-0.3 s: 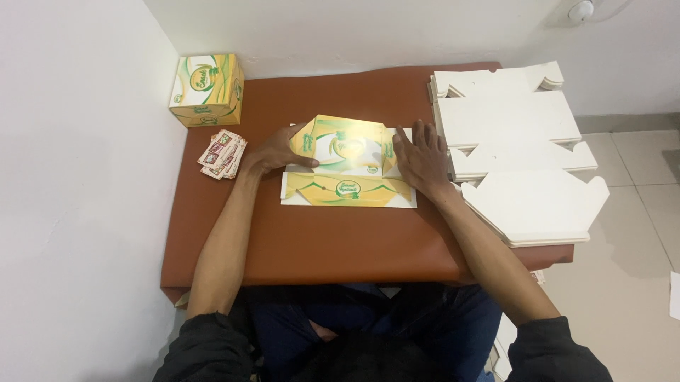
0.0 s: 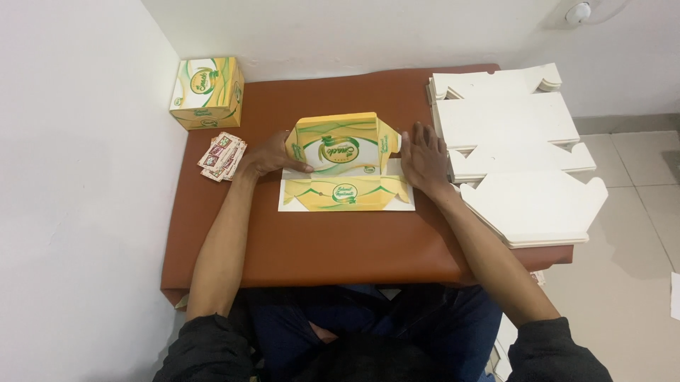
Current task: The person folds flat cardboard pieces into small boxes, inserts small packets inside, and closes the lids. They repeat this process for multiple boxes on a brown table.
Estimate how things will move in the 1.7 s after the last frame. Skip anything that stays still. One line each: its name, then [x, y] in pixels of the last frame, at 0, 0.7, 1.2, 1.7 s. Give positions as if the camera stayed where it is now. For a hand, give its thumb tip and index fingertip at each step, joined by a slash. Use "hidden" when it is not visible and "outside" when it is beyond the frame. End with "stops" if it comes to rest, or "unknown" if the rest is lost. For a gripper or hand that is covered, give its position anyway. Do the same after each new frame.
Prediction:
yellow and white cardboard box blank: [346, 164] [349, 144] [349, 153] [347, 153]
left hand: [318, 178]/[322, 149] [320, 151]/[318, 144] [309, 180]/[329, 166] [355, 175]/[352, 153]
right hand: [405, 132]/[402, 141] [384, 140]/[403, 105] [377, 162]/[379, 173] [374, 166]/[372, 161]

